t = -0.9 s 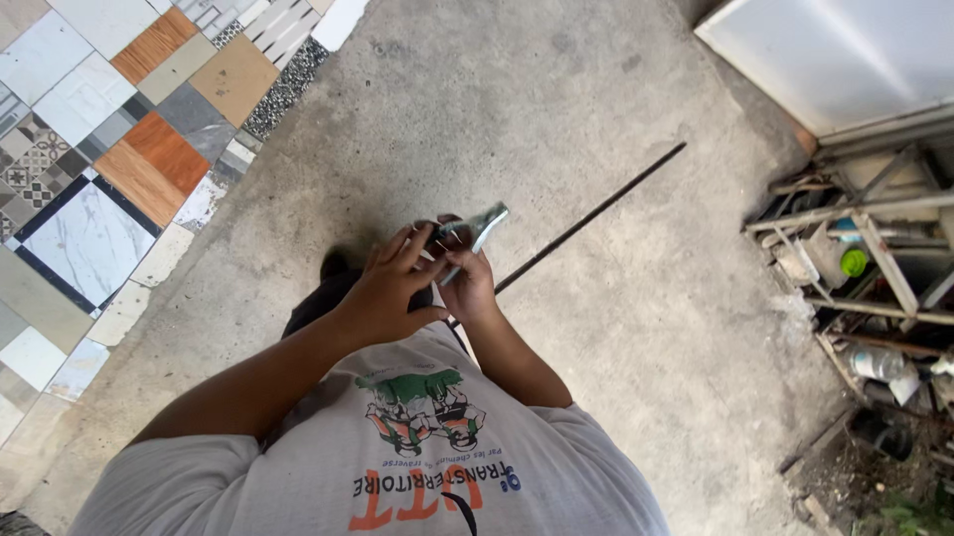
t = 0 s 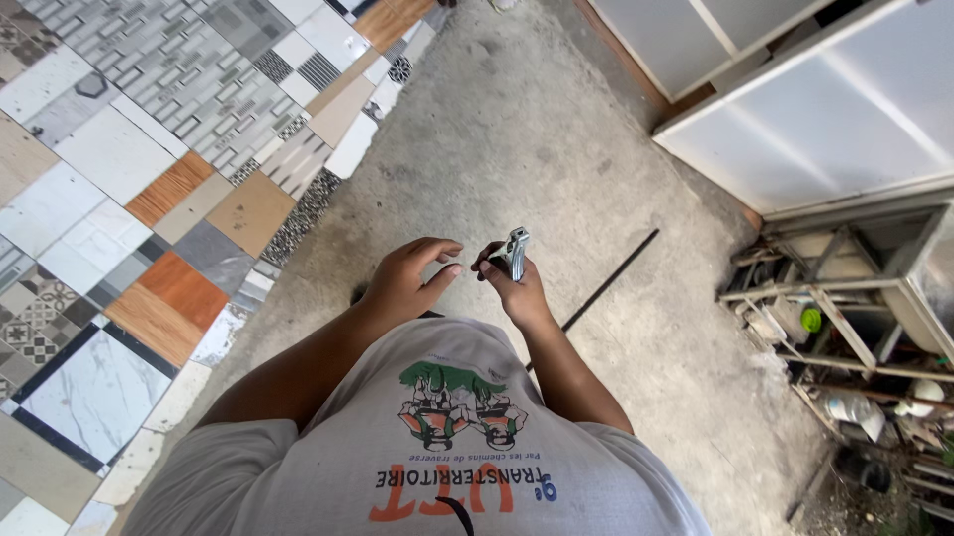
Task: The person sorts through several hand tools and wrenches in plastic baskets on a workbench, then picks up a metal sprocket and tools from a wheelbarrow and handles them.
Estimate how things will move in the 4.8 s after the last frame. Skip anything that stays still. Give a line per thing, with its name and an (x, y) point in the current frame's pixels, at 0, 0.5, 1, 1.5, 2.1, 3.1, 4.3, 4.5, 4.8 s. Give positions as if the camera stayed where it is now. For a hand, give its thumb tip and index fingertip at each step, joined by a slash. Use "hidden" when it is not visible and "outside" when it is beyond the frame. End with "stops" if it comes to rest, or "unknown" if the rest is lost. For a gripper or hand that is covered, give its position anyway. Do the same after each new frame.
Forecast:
silver metal pliers with dark handles: (511, 253) (444, 178) (373, 27) outside outside outside outside outside outside
left hand: (458, 271)/(458, 248) (388, 187)/(389, 175) (338, 35)/(332, 21) outside outside outside outside outside outside
right hand: (487, 265)/(485, 257) (417, 189)/(418, 181) (356, 38)/(352, 29) outside outside outside outside outside outside

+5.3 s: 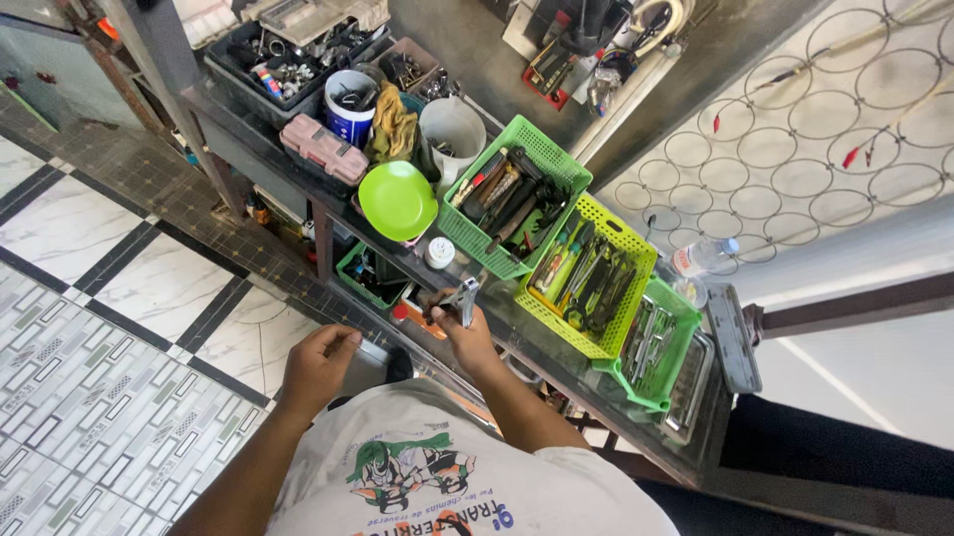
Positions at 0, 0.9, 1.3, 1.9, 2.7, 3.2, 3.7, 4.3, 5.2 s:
silver metal pliers with dark handles: (462, 299) (529, 251) (534, 239) (560, 240) (555, 215) (549, 209) (522, 174) (511, 185) (511, 185)
left hand: (357, 338)/(356, 341) (439, 211)/(439, 213) (437, 198)/(437, 201) (449, 220)/(451, 222) (420, 215)/(421, 219) (417, 213)/(419, 219) (418, 214)/(420, 220) (403, 202)/(404, 210) (480, 191)/(526, 266)
right hand: (434, 318)/(433, 307) (506, 246)/(506, 253) (516, 223)/(518, 221) (549, 226)/(559, 228) (547, 216)/(558, 224) (545, 211)/(551, 221) (530, 171)/(532, 184) (525, 230)/(535, 233) (421, 246)/(413, 230)

